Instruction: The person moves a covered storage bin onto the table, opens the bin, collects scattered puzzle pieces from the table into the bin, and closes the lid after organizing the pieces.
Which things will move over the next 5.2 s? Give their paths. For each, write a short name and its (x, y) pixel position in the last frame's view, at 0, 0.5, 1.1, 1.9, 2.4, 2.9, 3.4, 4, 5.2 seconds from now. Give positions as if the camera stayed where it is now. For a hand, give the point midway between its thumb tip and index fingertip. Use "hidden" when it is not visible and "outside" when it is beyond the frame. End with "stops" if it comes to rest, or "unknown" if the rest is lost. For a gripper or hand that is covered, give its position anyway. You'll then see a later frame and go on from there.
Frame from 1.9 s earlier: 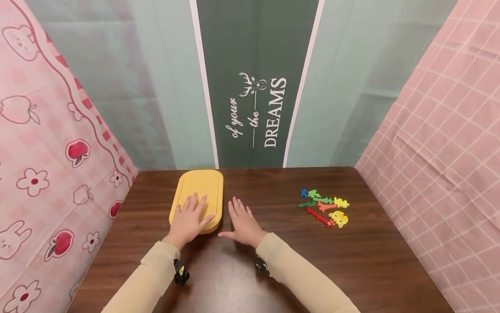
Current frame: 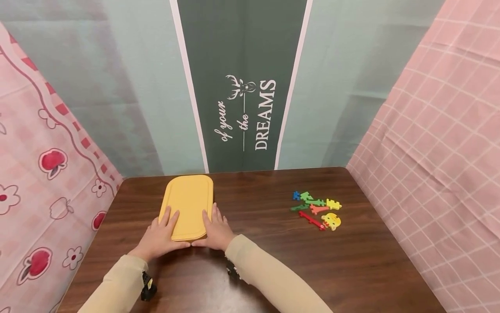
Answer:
yellow plastic bin lid: (187, 206) (187, 206) (187, 206) (187, 207) (186, 205) (186, 205) (183, 205) (180, 205) (163, 211)
right hand: (200, 229) (199, 228) (199, 228) (199, 228) (199, 226) (199, 226) (196, 226) (193, 226) (179, 232)

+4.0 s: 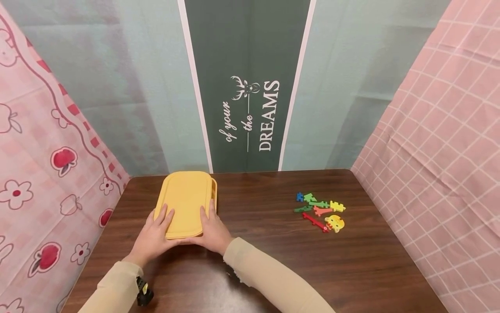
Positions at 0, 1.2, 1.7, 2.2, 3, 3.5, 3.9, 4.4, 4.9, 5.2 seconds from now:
yellow plastic bin lid: (184, 204) (167, 209) (152, 212) (141, 215) (128, 224) (131, 234) (133, 229) (135, 223) (137, 218) (140, 215)
right hand: (196, 224) (182, 230) (170, 232) (162, 235) (149, 255) (151, 264) (151, 265) (163, 253) (190, 225) (199, 223)

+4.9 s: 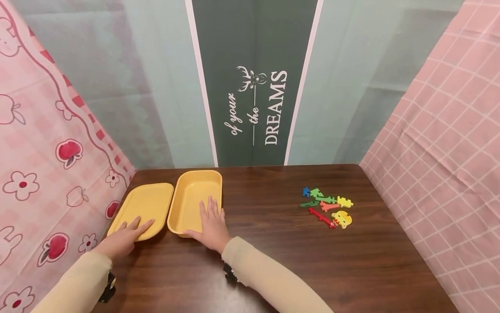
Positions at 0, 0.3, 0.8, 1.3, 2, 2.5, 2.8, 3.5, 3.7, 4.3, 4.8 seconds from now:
yellow plastic bin lid: (142, 211) (146, 208) (149, 206) (154, 207) stops
left hand: (143, 234) (149, 231) (153, 230) (156, 229) (161, 229) (163, 222) (173, 216) (194, 212) stops
right hand: (195, 219) (203, 218) stops

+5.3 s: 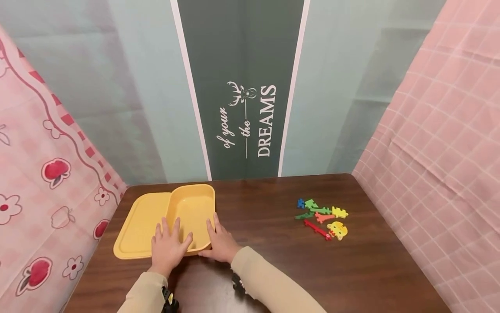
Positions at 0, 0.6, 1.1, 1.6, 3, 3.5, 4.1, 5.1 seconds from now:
right hand: (206, 239) (220, 234) unknown

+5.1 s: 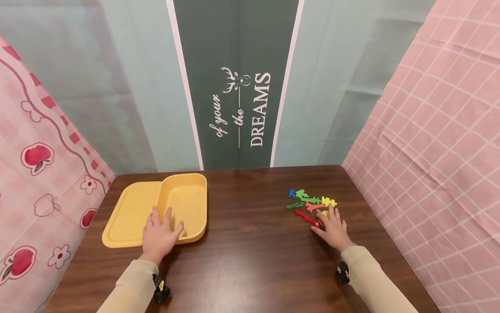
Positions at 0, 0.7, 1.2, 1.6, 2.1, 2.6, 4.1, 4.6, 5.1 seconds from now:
yellow animal-head puzzle piece: (327, 216) (327, 216) (326, 218) (326, 219) (325, 221) (326, 220) (300, 210) (293, 211) (286, 208)
right hand: (321, 222) (335, 223) (336, 220) (334, 224) (332, 225) (333, 223) (308, 213) (301, 214) (293, 211)

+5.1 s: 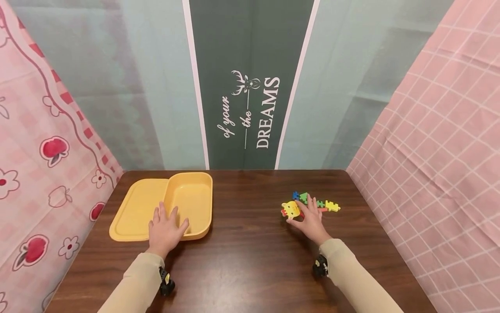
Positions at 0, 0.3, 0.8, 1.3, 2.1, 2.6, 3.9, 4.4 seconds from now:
yellow animal-head puzzle piece: (291, 210) (287, 208) (285, 205) (283, 201) (270, 200) (263, 197) (241, 198) (235, 199)

